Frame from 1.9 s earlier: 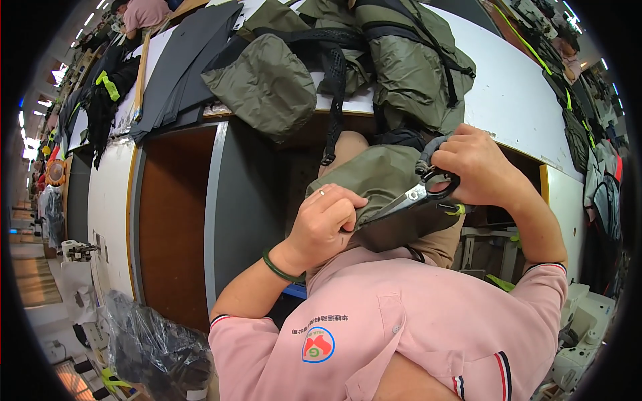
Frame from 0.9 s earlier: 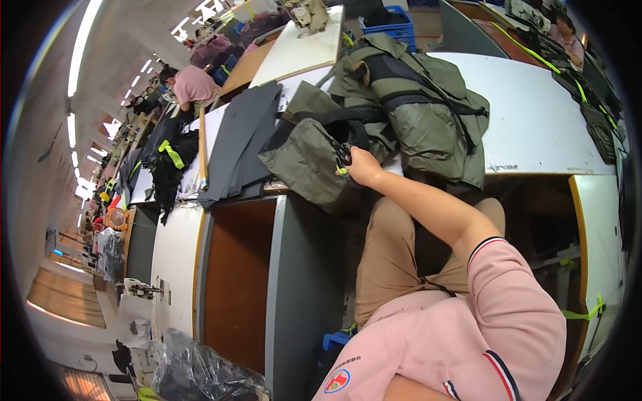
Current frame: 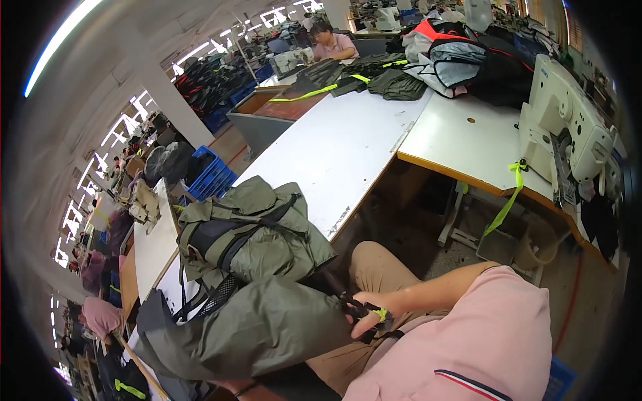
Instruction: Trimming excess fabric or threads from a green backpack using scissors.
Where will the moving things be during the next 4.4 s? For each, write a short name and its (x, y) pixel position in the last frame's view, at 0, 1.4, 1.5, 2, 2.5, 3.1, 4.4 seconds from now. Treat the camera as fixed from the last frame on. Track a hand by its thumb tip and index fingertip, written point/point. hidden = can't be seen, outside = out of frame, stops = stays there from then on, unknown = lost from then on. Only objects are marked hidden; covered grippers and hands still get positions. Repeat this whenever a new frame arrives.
black scissors with neon ribbon: (351, 305) (309, 274) (314, 270) (308, 296) (316, 309) (338, 283) (332, 275)
olive green backpack: (256, 331) (290, 364) (293, 360) (290, 357) (300, 357) stops
left hand: (195, 361)/(192, 346) (294, 354)/(290, 350) (291, 351)/(291, 351) (299, 339)/(301, 340) (308, 339)/(313, 328) stops
right hand: (355, 339)/(354, 325) (307, 313)/(309, 299) (313, 306)/(315, 293) (316, 322)/(312, 309) (318, 319)/(311, 307) (357, 279)/(343, 257) (351, 289)/(346, 267)

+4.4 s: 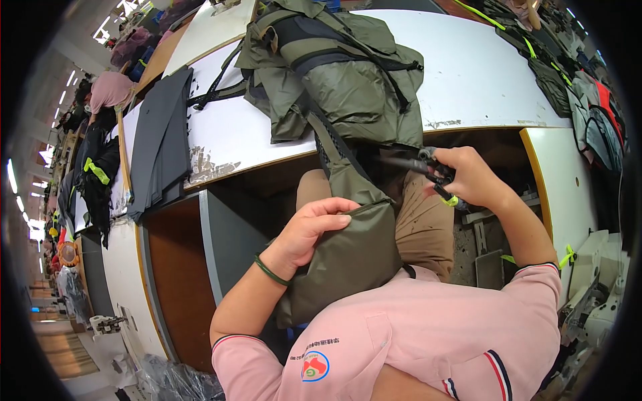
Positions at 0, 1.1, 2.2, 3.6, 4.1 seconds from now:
black scissors with neon ribbon: (423, 167) (409, 193) (401, 219) (356, 218) (408, 192)
left hand: (348, 219)/(360, 210) (363, 236)/(352, 229) (339, 230)/(328, 235) (361, 230)/(340, 221) (353, 225)/(329, 223)
right hand: (428, 198)/(442, 173) (431, 206)/(439, 175) (399, 243)/(413, 221) (359, 229)/(359, 212) (426, 187)/(433, 166)

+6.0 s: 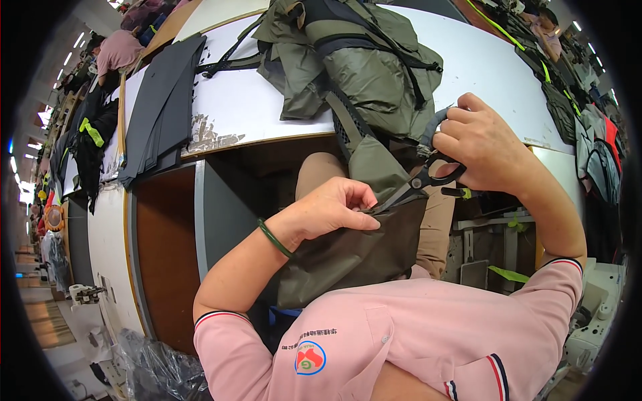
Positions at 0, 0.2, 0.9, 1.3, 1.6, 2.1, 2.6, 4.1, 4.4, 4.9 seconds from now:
black scissors with neon ribbon: (420, 180) (420, 180) (445, 186) (444, 193) (450, 182) (427, 196) (445, 250) (409, 206) (411, 204) (414, 209)
olive green backpack: (361, 231) (361, 230) (368, 232) (370, 233) (370, 233) (362, 230) (359, 236) (363, 243) stops
left hand: (377, 229)/(373, 217) (376, 230)/(371, 216) (363, 230)/(377, 214) (362, 231)/(376, 217) (364, 230)/(378, 216) (327, 220)/(328, 209) (316, 258)/(321, 264) (348, 230)/(356, 222) stops
right hand: (449, 168)/(455, 153) (446, 167)/(453, 152) (461, 202)/(473, 179) (460, 206)/(474, 185) (455, 204)/(468, 180) (423, 214)/(432, 197) (443, 268)/(441, 254) (430, 212)/(443, 186) (430, 210)/(446, 190) (426, 229)/(445, 201)

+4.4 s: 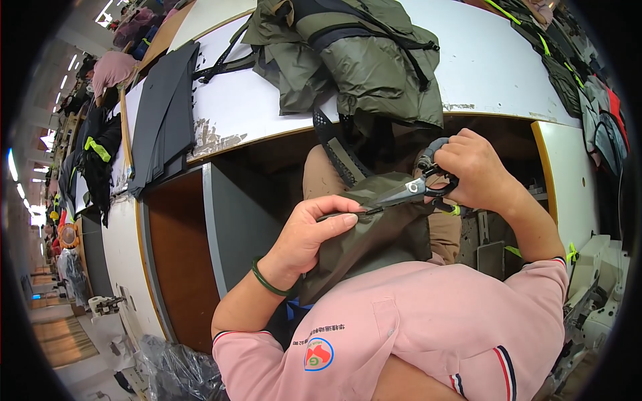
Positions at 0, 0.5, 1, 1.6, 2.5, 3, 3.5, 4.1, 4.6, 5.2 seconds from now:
black scissors with neon ribbon: (416, 187) (419, 192) (417, 194) (407, 187) (433, 156) (404, 150) (405, 181) (397, 194) (404, 206) (405, 198)
left hand: (352, 221)/(358, 212) (350, 220)/(358, 211) (351, 221)/(357, 212) (366, 240)/(365, 227) (347, 222)/(345, 220) (351, 226)/(339, 209) (352, 221)/(326, 212) (358, 227)/(331, 216) (337, 219)/(321, 233) (344, 224)/(323, 236)
right hand: (436, 193)/(450, 170) (433, 212)/(451, 182) (432, 217)/(449, 185) (408, 218)/(411, 197) (402, 220)/(403, 190) (394, 201)/(399, 185) (417, 208)/(431, 171) (413, 214)/(427, 181) (402, 221)/(411, 205) (414, 209)/(428, 183)

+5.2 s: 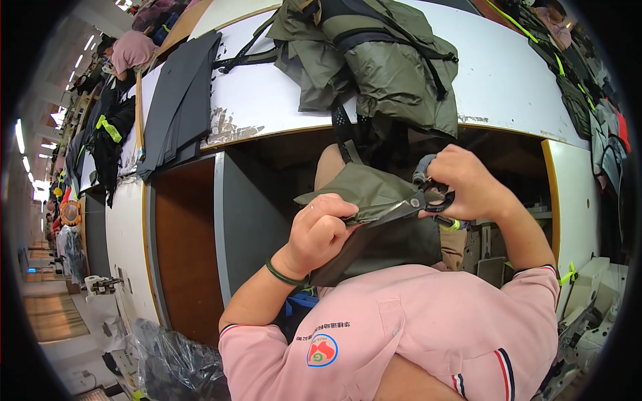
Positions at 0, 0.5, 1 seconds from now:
left hand: (356, 221)/(336, 231) (360, 225)/(343, 233) (361, 223)/(359, 217)
right hand: (425, 213)/(441, 188) (433, 208)/(449, 182) (433, 227)/(448, 194)

